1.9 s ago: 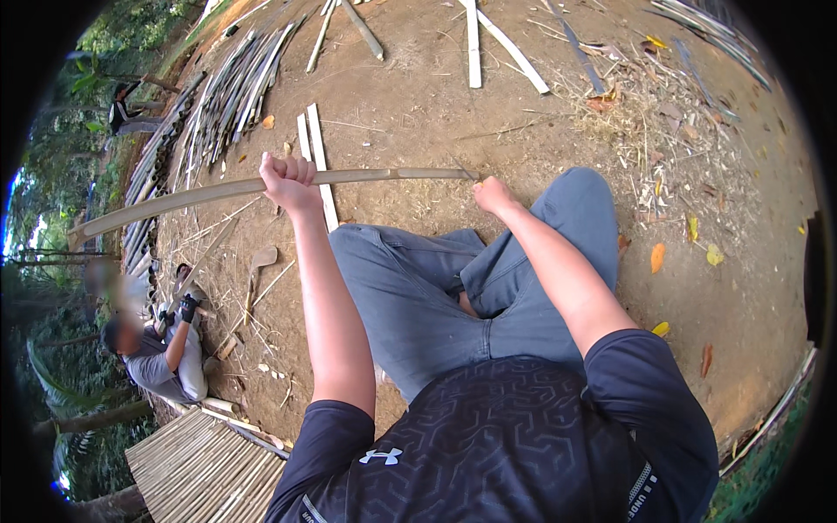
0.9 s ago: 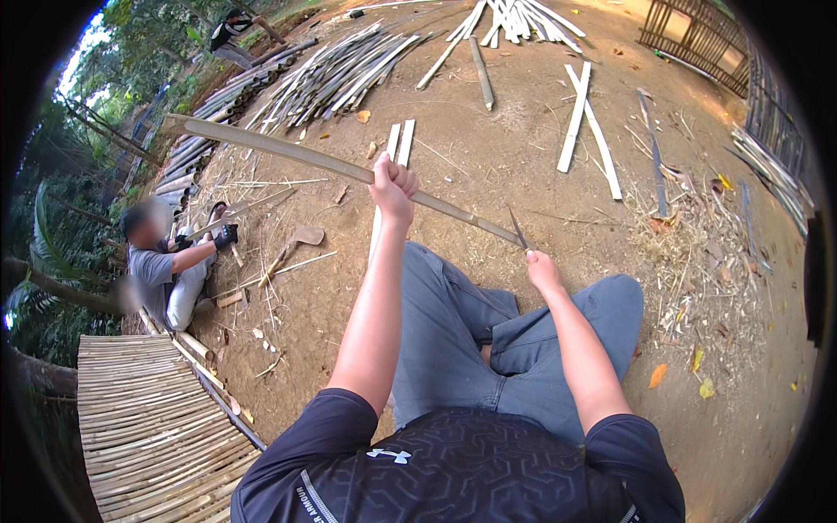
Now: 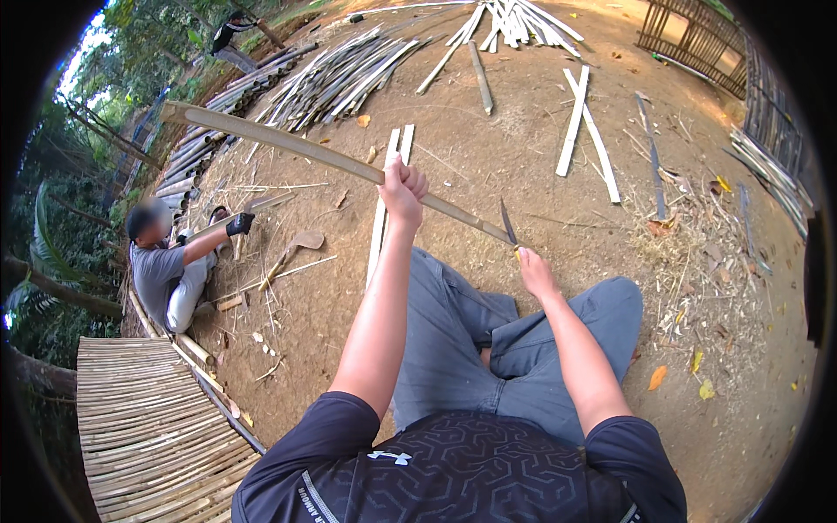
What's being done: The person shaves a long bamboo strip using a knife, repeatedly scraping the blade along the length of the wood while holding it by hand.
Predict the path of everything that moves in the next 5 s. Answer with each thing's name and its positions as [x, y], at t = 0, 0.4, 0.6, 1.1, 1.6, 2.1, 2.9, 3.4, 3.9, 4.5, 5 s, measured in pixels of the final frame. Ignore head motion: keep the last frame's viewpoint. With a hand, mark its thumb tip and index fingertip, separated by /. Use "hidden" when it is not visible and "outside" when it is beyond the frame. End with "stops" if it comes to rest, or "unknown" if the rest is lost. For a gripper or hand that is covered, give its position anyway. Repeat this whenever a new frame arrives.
long bamboo strip: [353, 166] [360, 164] [355, 168] [357, 164] [356, 166] [355, 169] [354, 173] [349, 182] [348, 187] [354, 162] [356, 160]
yellow-handled knife: [511, 233] [529, 240] [523, 240] [525, 238] [526, 240] [521, 237] [527, 241] [537, 254] [508, 236] [497, 223] [490, 220]
left hand: [393, 153]/[396, 184] [394, 150]/[396, 180] [389, 153]/[392, 182] [393, 149]/[395, 179] [392, 151]/[394, 182] [389, 154]/[391, 183] [376, 153]/[380, 181] [367, 161]/[372, 187] [369, 166]/[375, 193] [400, 150]/[398, 180] [414, 150]/[410, 180]
right hand: [523, 251]/[524, 257] [531, 255]/[532, 263] [530, 255]/[531, 262] [531, 251]/[531, 259] [533, 253]/[534, 262] [529, 251]/[531, 259] [529, 253]/[530, 259] [533, 255]/[536, 264] [513, 253]/[516, 263] [510, 239]/[514, 247] [506, 234]/[515, 245]

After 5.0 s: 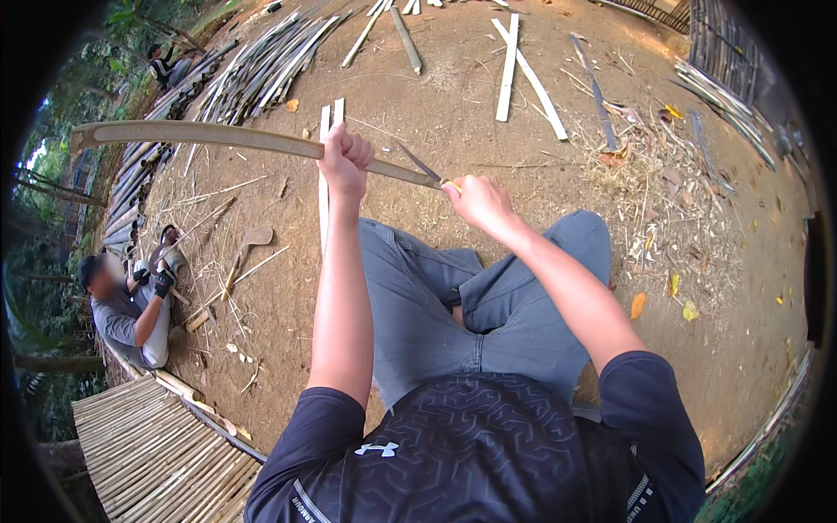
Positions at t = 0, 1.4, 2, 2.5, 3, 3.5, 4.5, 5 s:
long bamboo strip: [279, 143] [279, 162] [286, 134] [292, 129] [301, 115] [301, 124] [292, 129] [297, 124]
yellow-handled knife: [430, 174] [440, 178] [443, 171] [451, 172] [462, 176] [476, 185] [457, 168] [434, 166]
left hand: [337, 118]/[337, 150] [313, 134]/[321, 161] [324, 116]/[327, 146] [348, 110]/[348, 143] [352, 98]/[349, 132] [341, 105]/[341, 138] [345, 106]/[343, 141] [372, 111]/[362, 147]
right hand: [450, 185]/[461, 194] [452, 191]/[463, 198] [444, 191]/[456, 200] [457, 187]/[469, 195] [466, 189]/[477, 193] [479, 202]/[488, 206] [467, 182]/[469, 197] [460, 182]/[468, 192]

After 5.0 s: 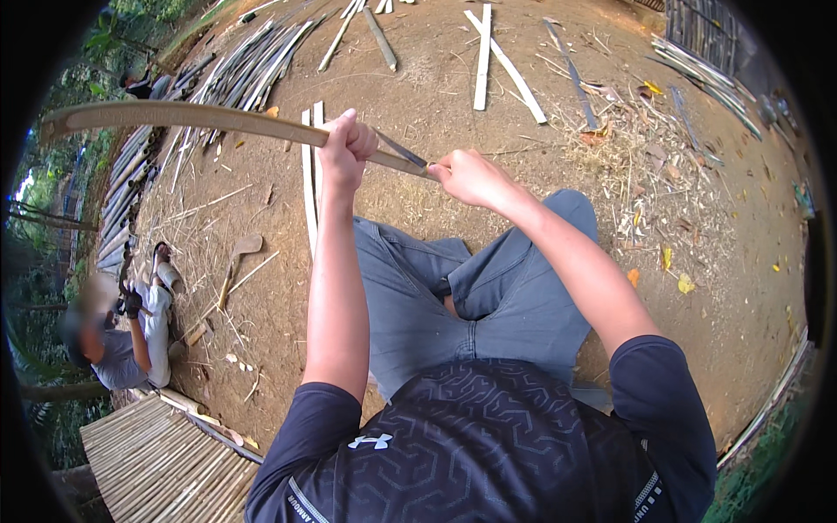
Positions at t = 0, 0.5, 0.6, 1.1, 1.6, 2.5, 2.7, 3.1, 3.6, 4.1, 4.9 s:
long bamboo strip: [275, 127] [264, 120] [268, 123] [267, 137] [271, 136] [286, 132] [271, 141] [271, 138] [297, 108] [283, 111] [268, 190]
yellow-handled knife: [413, 158] [430, 164] [445, 170] [423, 164] [431, 164] [456, 176] [448, 189] [472, 198] [478, 192] [475, 180] [505, 179]
left hand: [347, 108]/[339, 144] [349, 108]/[343, 141] [345, 111]/[340, 144] [325, 113]/[321, 147] [332, 112]/[328, 147] [314, 108]/[315, 141] [298, 112]/[302, 142] [293, 113]/[303, 138] [322, 88]/[331, 117] [325, 100]/[338, 125] [302, 167]/[320, 187]
right hand: [440, 171]/[449, 181] [451, 180]/[466, 184] [454, 183]/[468, 188] [433, 176]/[443, 182] [434, 180]/[447, 187] [457, 191]/[462, 195] [460, 197]/[464, 200] [475, 208]/[475, 212] [477, 208]/[479, 212] [478, 195]/[481, 203] [509, 186]/[499, 193]

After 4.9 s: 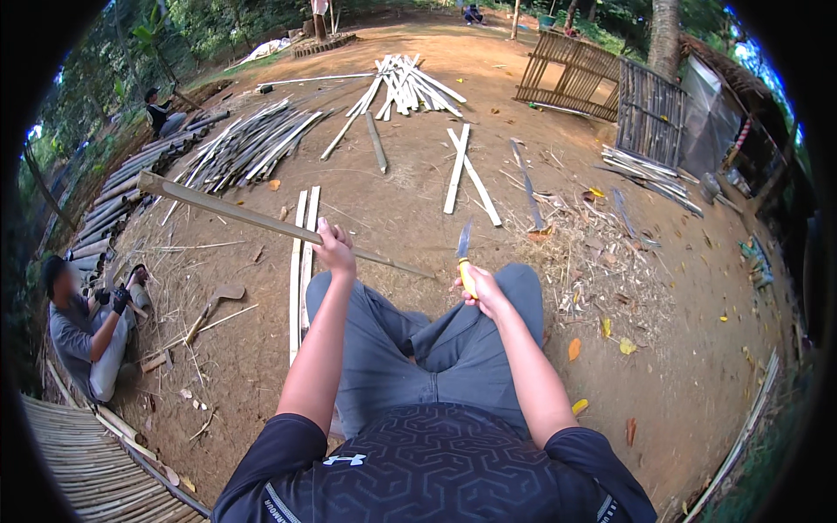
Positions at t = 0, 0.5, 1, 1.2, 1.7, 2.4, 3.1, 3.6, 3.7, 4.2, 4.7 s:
long bamboo strip: [288, 229] [305, 184] [321, 170] [314, 172] [349, 149] [357, 139] [257, 122] [242, 172] [238, 173] [284, 130] [364, 102]
yellow-handled knife: [464, 259] [514, 207] [520, 206] [539, 227] [589, 369] [616, 381] [564, 384] [567, 384] [576, 390] [578, 373] [580, 356]
left hand: [319, 219]/[328, 238] [328, 179]/[336, 197] [338, 165]/[343, 185] [332, 163]/[336, 183] [368, 145]/[369, 166] [376, 140]/[375, 160] [276, 108]/[276, 133] [259, 164]/[260, 187] [256, 164]/[257, 186] [267, 85]/[263, 104] [352, 43]/[353, 67]
right hand: [467, 264]/[459, 271] [510, 212]/[506, 218] [515, 210]/[508, 214] [542, 234]/[535, 237] [585, 379]/[585, 381] [604, 390]/[609, 392] [572, 390]/[577, 392] [578, 391]/[583, 391] [581, 388]/[587, 386] [588, 370]/[592, 367] [588, 351]/[591, 348]

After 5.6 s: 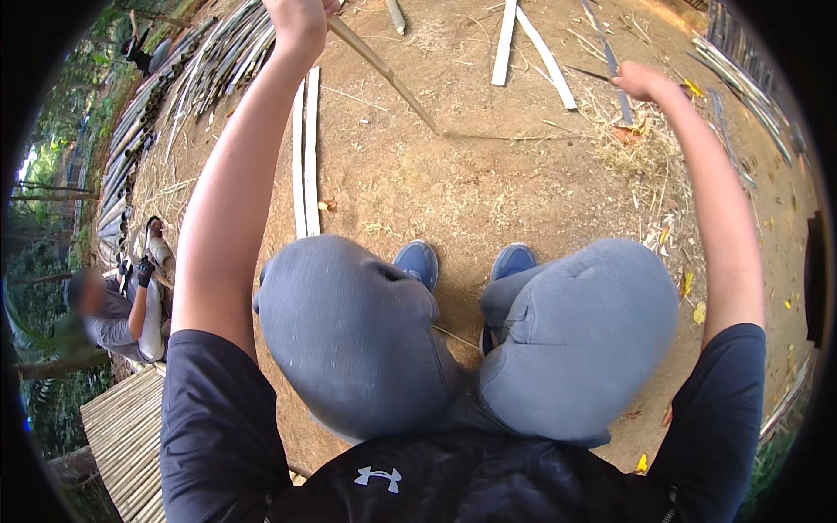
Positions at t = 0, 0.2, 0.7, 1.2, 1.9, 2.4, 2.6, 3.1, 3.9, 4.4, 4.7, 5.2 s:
long bamboo strip: [343, 30] [332, 51] [332, 44] [360, 25] [351, 31] [368, 32] [358, 36] [344, 45] [340, 50] stops
yellow-handled knife: [603, 77] [553, 85] [526, 92] [527, 75] [444, 123] [438, 113] [440, 118] [440, 118] [439, 122] [449, 129] [445, 129] [459, 141]
left hand: outside outside/[290, 13] outside outside outside outside outside outside/[301, 10] [261, 5]/[297, 17] [258, 9]/[298, 19] stops
right hand: [617, 82]/[625, 82] [564, 87]/[576, 87] [539, 96]/[550, 98] [540, 89]/[545, 102] [457, 142]/[457, 154] [450, 129]/[450, 146] [449, 134]/[450, 151] [440, 135]/[439, 150] [449, 138]/[451, 154] [451, 145]/[452, 157] [451, 147]/[453, 158] [458, 153]/[458, 163]

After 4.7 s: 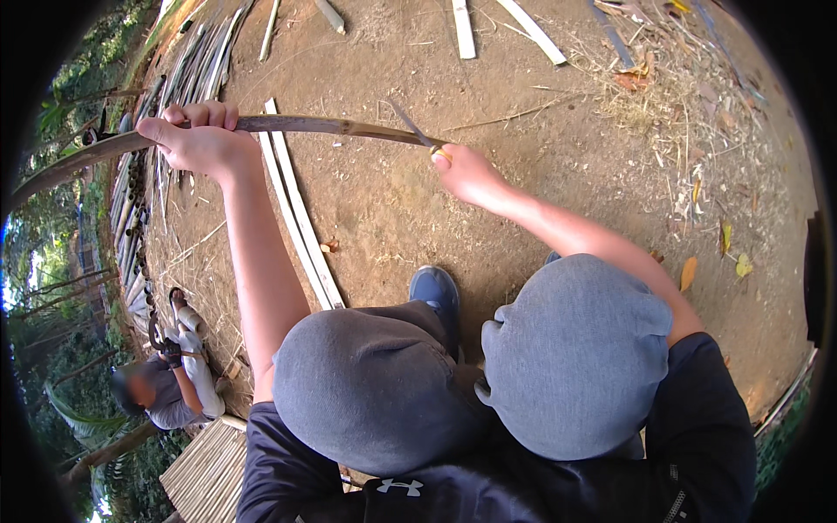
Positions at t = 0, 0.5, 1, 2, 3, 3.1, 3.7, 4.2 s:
long bamboo strip: [254, 123] [255, 124] [257, 113] [150, 153] [211, 107] [212, 111] [205, 126] [207, 123]
yellow-handled knife: [424, 139] [445, 144] [447, 143] [436, 145] [444, 138] [449, 142] [455, 145] [461, 146]
left hand: [134, 136]/[182, 118] [132, 137]/[183, 114] [132, 129]/[183, 106] [149, 131]/[185, 125] [215, 83]/[237, 106] [210, 87]/[234, 108] [221, 93]/[234, 118] [221, 86]/[234, 118]
right hand: [436, 158]/[443, 168] [447, 160]/[451, 169] [453, 163]/[457, 173] [449, 157]/[458, 169] [442, 154]/[454, 166] [446, 154]/[458, 166] [457, 156]/[465, 167] [468, 164]/[477, 171]

